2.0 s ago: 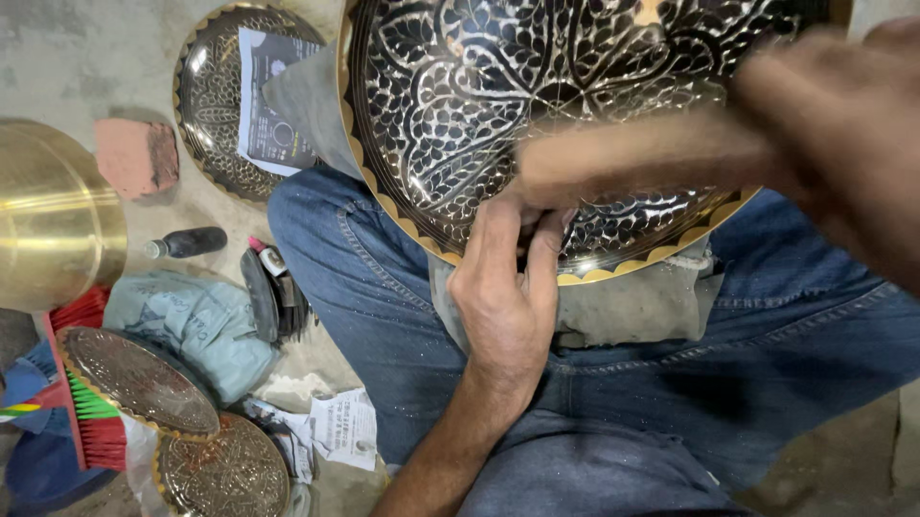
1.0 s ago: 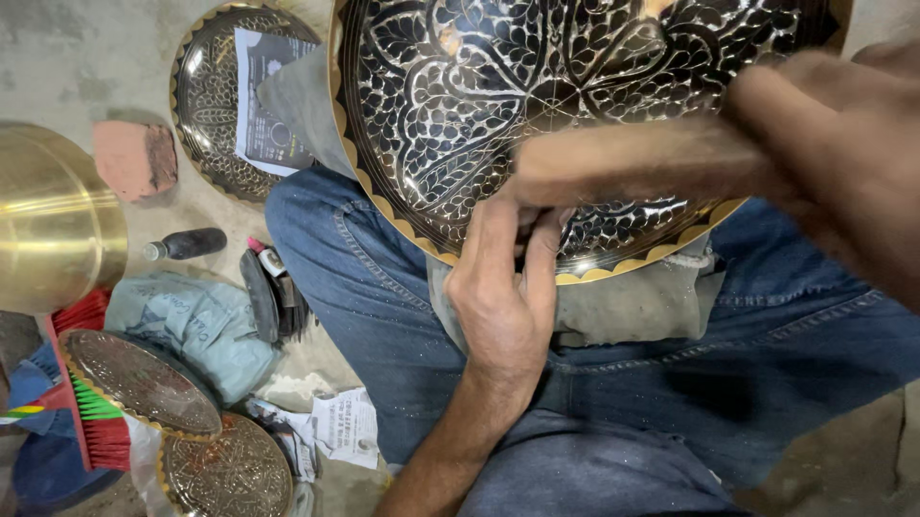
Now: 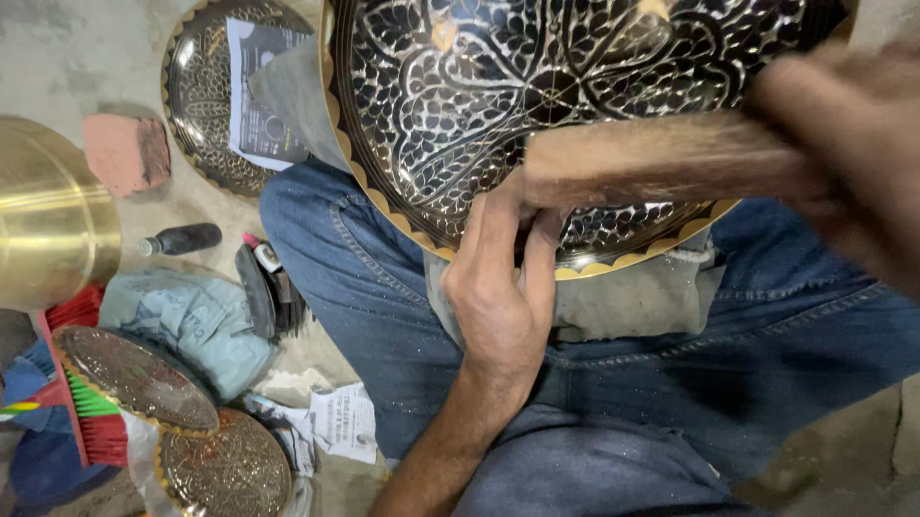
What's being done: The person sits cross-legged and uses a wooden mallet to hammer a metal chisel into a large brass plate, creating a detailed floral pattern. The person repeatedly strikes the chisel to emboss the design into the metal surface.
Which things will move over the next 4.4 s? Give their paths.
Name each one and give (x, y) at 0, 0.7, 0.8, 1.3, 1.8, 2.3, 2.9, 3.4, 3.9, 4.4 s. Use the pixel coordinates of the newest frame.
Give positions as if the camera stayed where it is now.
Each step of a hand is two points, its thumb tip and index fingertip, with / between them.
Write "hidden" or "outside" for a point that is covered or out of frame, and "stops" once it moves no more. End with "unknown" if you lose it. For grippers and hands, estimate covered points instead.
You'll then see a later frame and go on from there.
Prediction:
wooden mallet: (668, 159) (683, 127) (663, 135) (673, 168) (685, 160) (699, 137) (716, 141) (692, 159) (694, 196) (737, 152)
metal chisel: (528, 214) (549, 185) (550, 185) (533, 213) (540, 205) (555, 185) (557, 187) (556, 190) (547, 202) (562, 190)
left hand: (546, 213)/(531, 171) (549, 212)/(536, 182) (552, 209)/(536, 179) (550, 215)/(532, 174) (550, 213)/(538, 174) (554, 212)/(539, 175) (559, 214)/(544, 176) (557, 215)/(538, 172) (554, 219)/(539, 174) (566, 217)/(548, 176)
right hand: (755, 195)/(740, 128) (750, 200)/(747, 118) (746, 206)/(751, 118) (775, 204)/(758, 129) (764, 211)/(755, 138) (799, 237)/(782, 176) (779, 215)/(758, 155) (774, 227)/(757, 170) (787, 240)/(778, 195) (784, 228)/(765, 167)

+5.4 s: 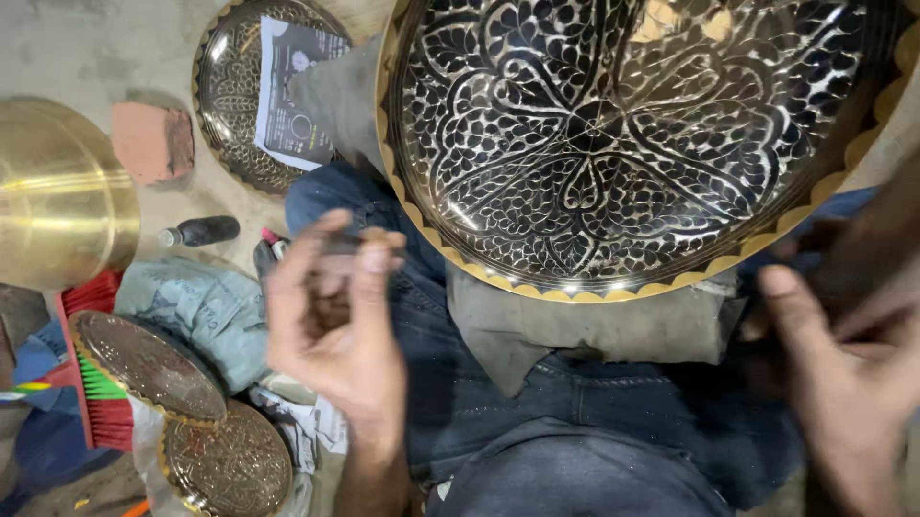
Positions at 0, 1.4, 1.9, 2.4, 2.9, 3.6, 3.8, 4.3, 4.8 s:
wooden mallet: (862, 258) (625, 449) (753, 184) outside (736, 194) (770, 122) (826, 118) (751, 212) (819, 220)
metal chisel: (342, 247) (596, 219) (612, 213) (614, 211) (606, 220) (617, 212) (618, 212) (613, 221) (562, 218)
left hand: (379, 249)/(340, 225) (613, 243)/(600, 198) (616, 238)/(603, 194) (625, 236)/(604, 192) (620, 238)/(605, 192) (620, 240)/(607, 195) (621, 240)/(607, 199) (622, 240)/(610, 196) (603, 239)/(591, 191)
right hand: (786, 285)/(809, 299) (688, 439)/(687, 387) (867, 239)/(870, 149) (838, 218)/(827, 159) (833, 242)/(809, 188) (832, 240)/(815, 183) (831, 245)/(817, 188) (819, 253)/(813, 193) (808, 306)/(844, 245)

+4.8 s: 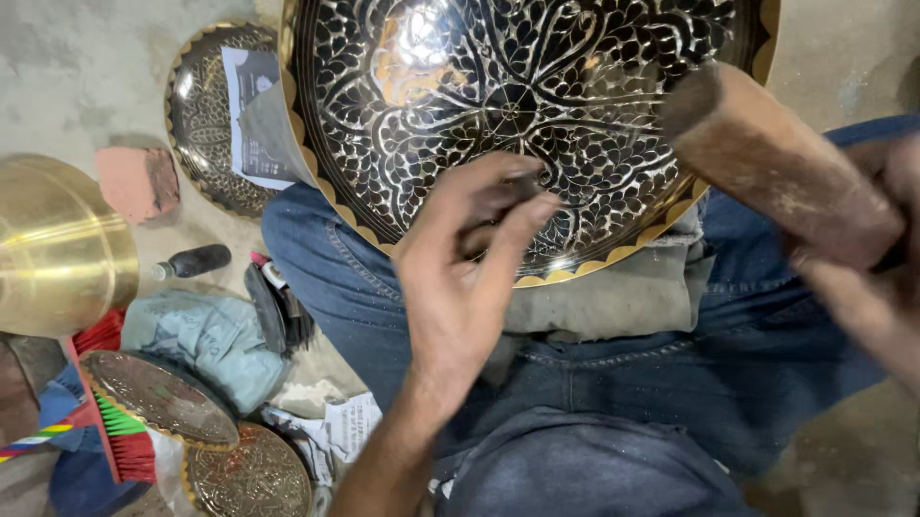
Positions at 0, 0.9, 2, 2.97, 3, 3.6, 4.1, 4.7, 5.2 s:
wooden mallet: (783, 165) (704, 189) (776, 165) (682, 213) (686, 216) (684, 218) (714, 206) (682, 189) (683, 192)
metal chisel: (506, 195) (573, 195) (581, 191) (574, 207) (573, 208) (576, 210) (582, 198) (557, 202) (558, 204)
left hand: (549, 211)/(531, 165) (578, 221)/(570, 167) (574, 224)/(573, 173) (577, 229)/(577, 178) (576, 228)/(576, 179) (579, 233)/(579, 178) (572, 229)/(576, 177) (564, 228)/(556, 175) (563, 228)/(556, 173)
right hand: (784, 255)/(812, 188) (760, 245)/(766, 181) (778, 258)/(776, 211) (748, 275)/(765, 217) (751, 277)/(766, 217) (752, 272)/(764, 223) (748, 261)/(772, 201) (756, 244)/(766, 181) (741, 241)/(746, 195)

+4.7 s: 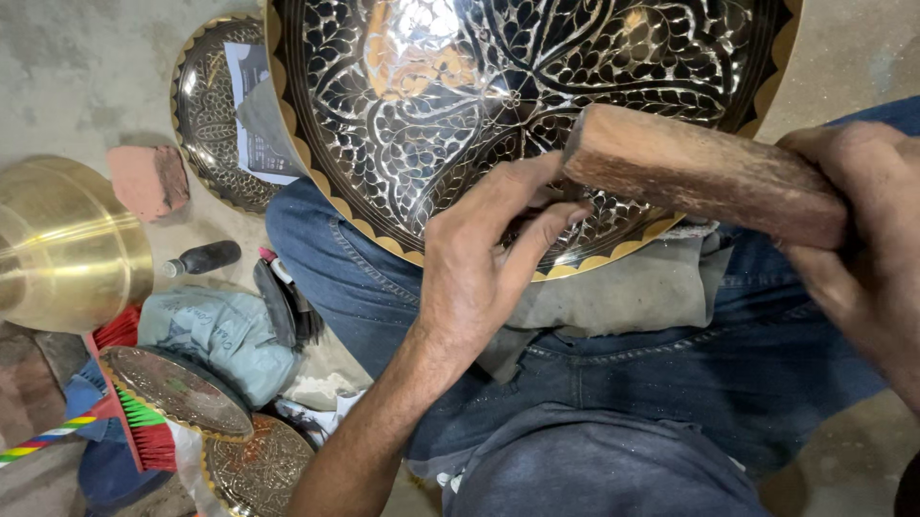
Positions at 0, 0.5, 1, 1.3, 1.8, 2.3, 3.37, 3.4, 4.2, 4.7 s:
wooden mallet: (704, 172) (706, 176) (726, 177) (790, 133) (688, 193) (741, 180) (718, 184) (712, 184) (692, 166) (695, 173)
metal chisel: (566, 190) (567, 191) (579, 184) (580, 186) (563, 199) (585, 190) (561, 187) (560, 187) (554, 190) (555, 196)
left hand: (574, 216)/(566, 160) (573, 216)/(565, 158) (573, 215)/(565, 157) (574, 218)/(563, 164) (572, 221)/(564, 164) (576, 220)/(573, 162) (563, 215)/(552, 166) (563, 216)/(552, 166) (563, 211)/(548, 158) (563, 213)/(548, 159)
right hand: (786, 231)/(799, 162) (770, 228)/(776, 177) (776, 240)/(778, 177) (777, 256)/(813, 182) (760, 253)/(778, 194) (742, 239)/(773, 183) (759, 248)/(775, 176) (761, 249)/(772, 176) (769, 217)/(779, 168) (768, 227)/(767, 171)

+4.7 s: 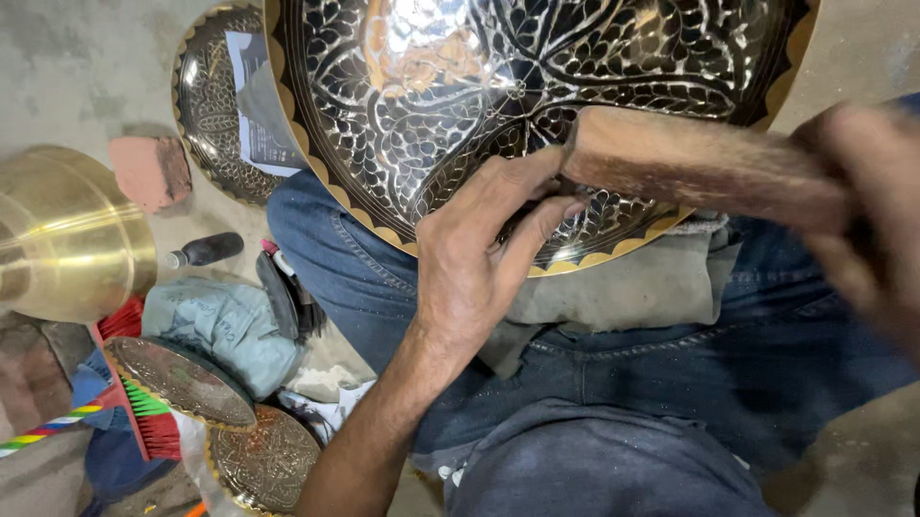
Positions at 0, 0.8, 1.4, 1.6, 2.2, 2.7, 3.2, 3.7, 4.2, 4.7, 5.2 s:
wooden mallet: (704, 165) (701, 163) (888, 145) (771, 152) (697, 182) (777, 152) (694, 185) (771, 108) (810, 61) (783, 136) (739, 154)
metal chisel: (561, 187) (567, 183) (576, 173) (578, 173) (557, 194) (585, 182) (571, 194) (473, 162) (594, 159) (598, 160) (589, 165)
left hand: (569, 205)/(554, 149) (570, 204)/(560, 152) (572, 204)/(565, 151) (569, 203)/(562, 153) (570, 207)/(567, 154) (573, 211)/(570, 161) (570, 212)/(571, 157) (508, 183)/(488, 133) (597, 193)/(583, 138) (590, 192)/(587, 132) (587, 191)/(583, 135)
right hand: (780, 221)/(780, 163) (788, 230)/(801, 183) (774, 224)/(786, 168) (774, 242)/(780, 180) (788, 231)/(799, 174) (758, 251)/(780, 197) (737, 224)/(760, 175) (736, 223)/(804, 171) (755, 157)/(811, 91) (808, 180)/(835, 115) (773, 197)/(821, 106)

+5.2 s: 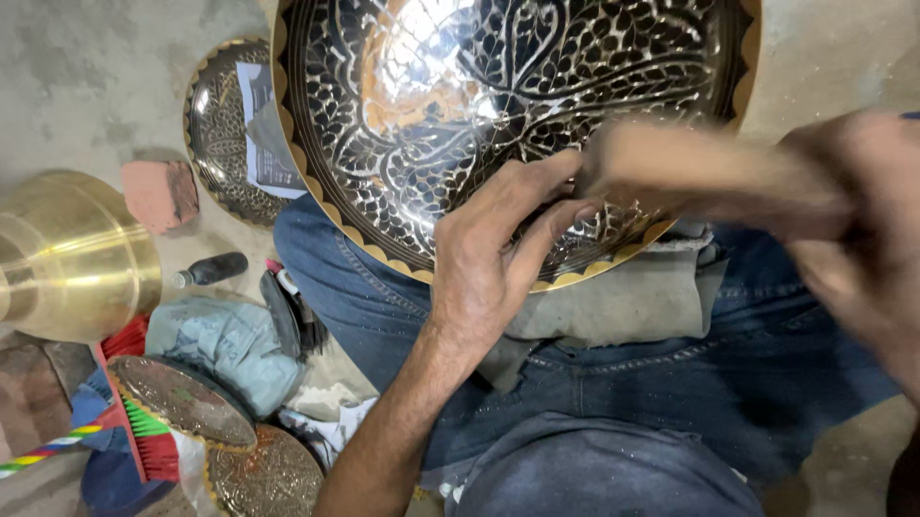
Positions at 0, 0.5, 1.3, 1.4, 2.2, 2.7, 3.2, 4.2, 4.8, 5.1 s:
wooden mallet: (719, 175) (814, 109) (744, 142) (823, 104) (765, 123) (874, 142) (779, 128) (711, 186) hidden hidden
left hand: (576, 211)/(571, 160) (577, 209)/(577, 160) (577, 206)/(576, 153) (578, 207)/(574, 156) (579, 210)/(575, 159) (575, 207)/(571, 156) (573, 210)/(572, 156) (575, 216)/(578, 156) (721, 440)/(734, 436) (733, 426)/(746, 418)
right hand: (753, 215)/(791, 132) (783, 220)/(802, 163) (750, 188)/(751, 136) (761, 171)/(761, 132) (801, 195)/(810, 164) (792, 211)/(801, 177) (778, 229)/(781, 161) (780, 228)/(777, 182) (841, 101)/(846, 107) (869, 63)/(857, 101)

